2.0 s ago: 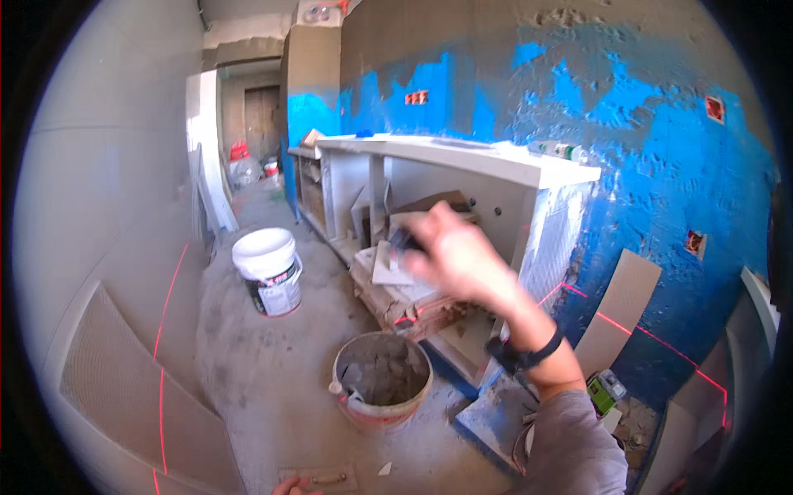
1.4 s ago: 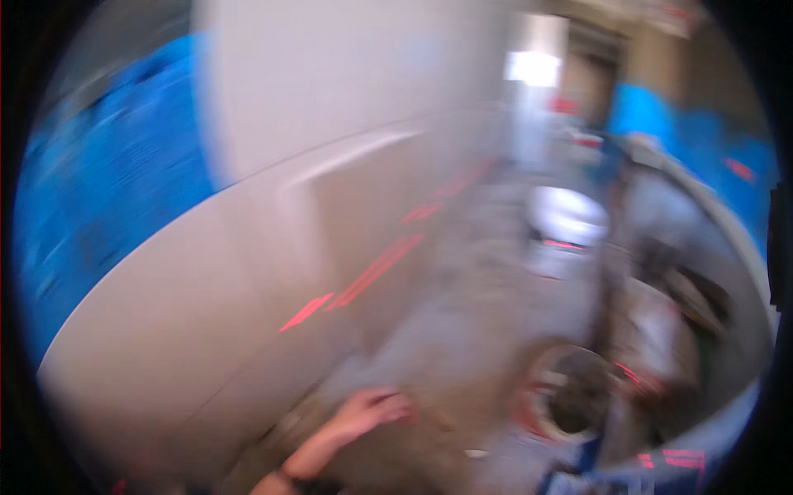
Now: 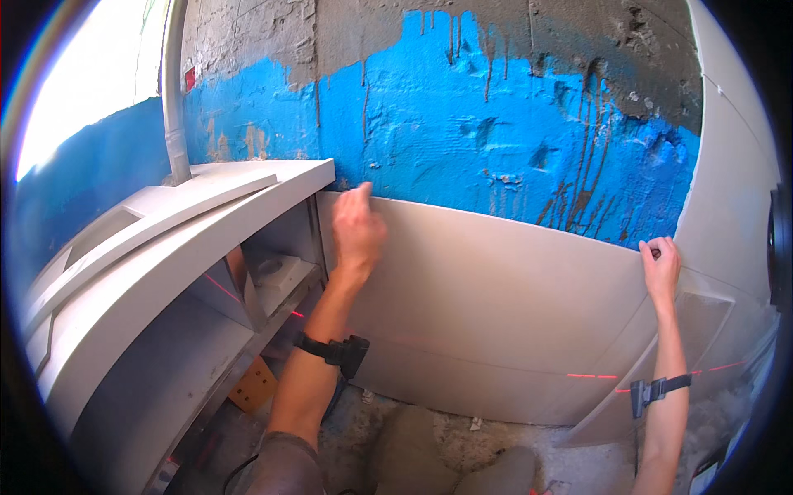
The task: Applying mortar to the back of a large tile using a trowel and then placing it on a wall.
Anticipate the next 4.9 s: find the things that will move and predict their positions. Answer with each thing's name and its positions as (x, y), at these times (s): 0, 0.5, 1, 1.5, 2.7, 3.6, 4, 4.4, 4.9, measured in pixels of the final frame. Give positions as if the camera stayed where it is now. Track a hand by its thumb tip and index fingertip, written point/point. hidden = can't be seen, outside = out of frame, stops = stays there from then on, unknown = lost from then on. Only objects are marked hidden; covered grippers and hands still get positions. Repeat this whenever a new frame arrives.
large rectangular tile with mortar-coated back: (496, 291) (500, 293) (497, 291) (510, 290) (499, 297) (490, 300) (476, 318) (477, 395) (469, 409)
left hand: (361, 211)/(361, 185) (402, 183)/(388, 190) (403, 182)/(385, 186) (404, 181)/(388, 189) (367, 186)/(359, 182) (365, 198)/(304, 205) (311, 202)/(289, 215) (253, 257)/(270, 258) (274, 269)/(269, 265)
right hand: (644, 243)/(650, 251) (642, 246)/(651, 257) (641, 243)/(653, 255) (642, 243)/(657, 256) (628, 332)/(609, 346) (624, 338)/(596, 354) (624, 344)/(599, 360) (622, 374)/(613, 375) (606, 408)/(599, 408)

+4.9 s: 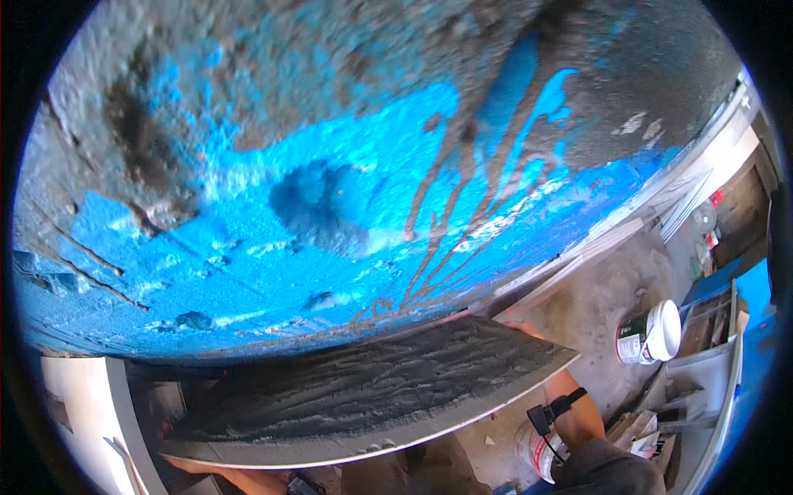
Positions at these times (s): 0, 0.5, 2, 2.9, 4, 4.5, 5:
large rectangular tile with mortar-coated back: (378, 396) (395, 418) (670, 428) (678, 317) (643, 337) stops
wooden-handled trowel: hidden hidden hidden hidden (559, 429) (547, 454) (503, 462)
left hand: (172, 440)/(161, 428) (165, 455)/(170, 434) (681, 212)/(682, 230) (666, 222)/(674, 232) (578, 308)/(568, 305) (621, 321)/(622, 307) (629, 306)/(635, 288)
right hand: (505, 337)/(498, 334) (523, 364)/(518, 358) outside (678, 402)/(671, 403) (562, 453)/(551, 467) (549, 451)/(540, 456) (515, 446)/(494, 449)

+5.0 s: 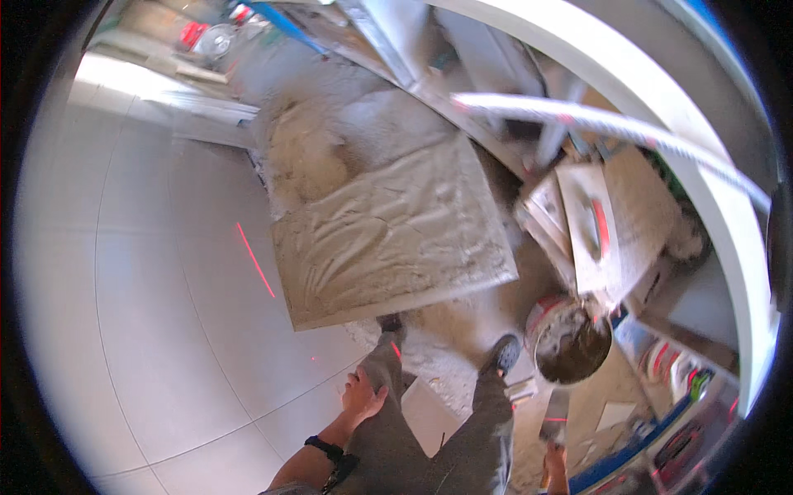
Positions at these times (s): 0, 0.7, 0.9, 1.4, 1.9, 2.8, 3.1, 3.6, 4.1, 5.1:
wooden-handled trowel: (554, 436) (261, 248) (266, 242) (311, 228) (422, 180) (573, 381) (553, 409) (507, 337) (443, 156) (559, 393)
left hand: (374, 393)/(347, 372) (364, 364)/(353, 366) (362, 361)/(352, 364) (358, 360)/(346, 360) (360, 362)/(346, 361) (362, 361)/(348, 356) stops
right hand: (538, 436)/(540, 443) (262, 246)/(265, 257) (265, 239)/(266, 249) (310, 225)/(314, 236) (420, 176)/(422, 190) (549, 399)/(558, 400) (537, 429)/(548, 425) (496, 355)/(491, 358) (449, 154)/(435, 158) (542, 410)/(550, 407)

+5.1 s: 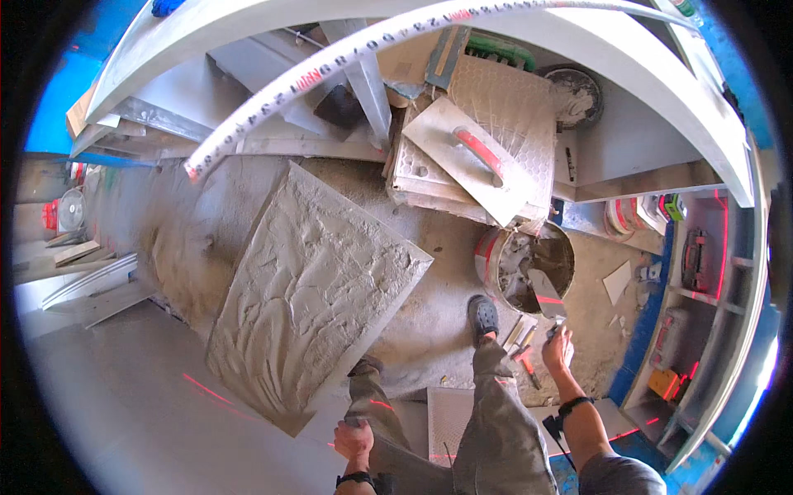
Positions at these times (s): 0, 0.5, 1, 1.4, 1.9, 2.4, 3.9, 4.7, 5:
wooden-handled trowel: (554, 316) (559, 351) (509, 266) (548, 293) (369, 201) (319, 289) (557, 335) (435, 270) (388, 362)
left hand: (362, 421)/(346, 425) (366, 422)/(352, 428) (370, 423)/(358, 429) (374, 420)/(362, 427) (371, 424)/(362, 430) (368, 423)/(364, 429) (379, 425)/(366, 430) (375, 425)/(365, 431) (371, 427)/(364, 434)
right hand: (551, 341)/(557, 333) (551, 379)/(558, 374) (532, 312)/(538, 298) (564, 339)/(571, 322) (391, 247)/(399, 229) (335, 326)/(338, 315) (557, 367)/(565, 359) (447, 321)/(454, 307) (401, 400)/(411, 388)

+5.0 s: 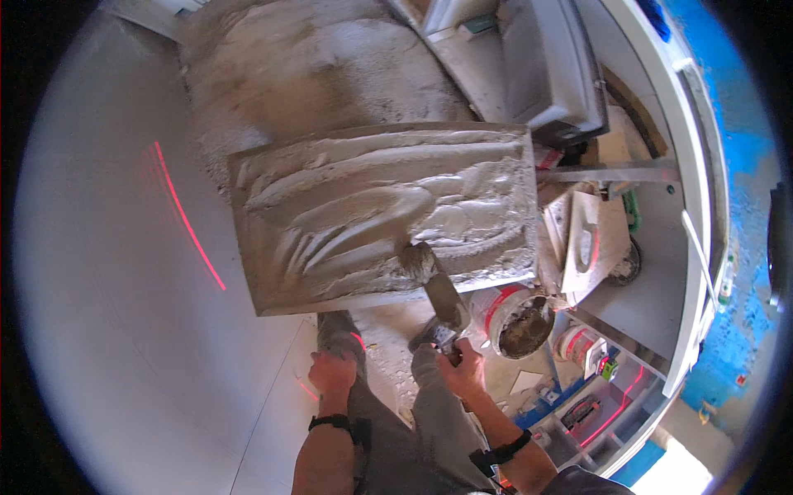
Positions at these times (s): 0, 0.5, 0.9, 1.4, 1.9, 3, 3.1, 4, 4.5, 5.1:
wooden-handled trowel: (451, 316) (346, 319) (441, 356) (509, 360) (511, 409) (300, 221) (287, 224) (338, 252) (381, 280) (410, 240)
left hand: (344, 356)/(326, 357) (342, 353)/(324, 354) (347, 355)/(326, 353) (340, 360)/(321, 353) (369, 358)/(338, 344) (337, 329)/(328, 340) (337, 330)/(329, 340) (341, 339)/(327, 345) (340, 347)/(326, 349) (343, 350)/(329, 350)
right hand: (440, 354)/(452, 348) (356, 347)/(361, 342) (451, 403)/(457, 393) (497, 383)/(504, 380) (492, 423)/(497, 417) (314, 237)/(337, 223) (301, 236)/(323, 222) (361, 269)/(373, 265) (396, 305)/(407, 298) (420, 271)/(429, 268)

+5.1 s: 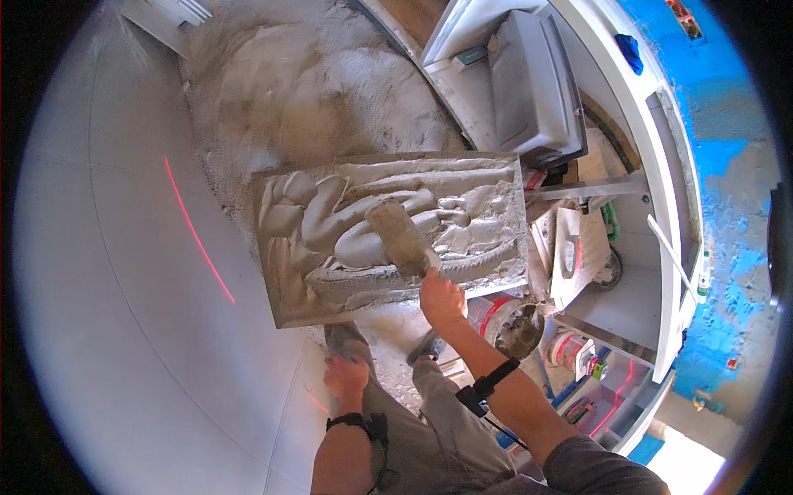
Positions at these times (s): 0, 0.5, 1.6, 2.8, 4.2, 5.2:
wooden-handled trowel: (418, 256) (407, 262) (520, 270) (440, 333) (500, 391) (495, 377)
right hand: (427, 282)/(435, 280) (406, 292)/(419, 291) (525, 286)/(531, 282) (434, 364)/(447, 360) (489, 405)/(499, 402) (487, 393)/(486, 395)

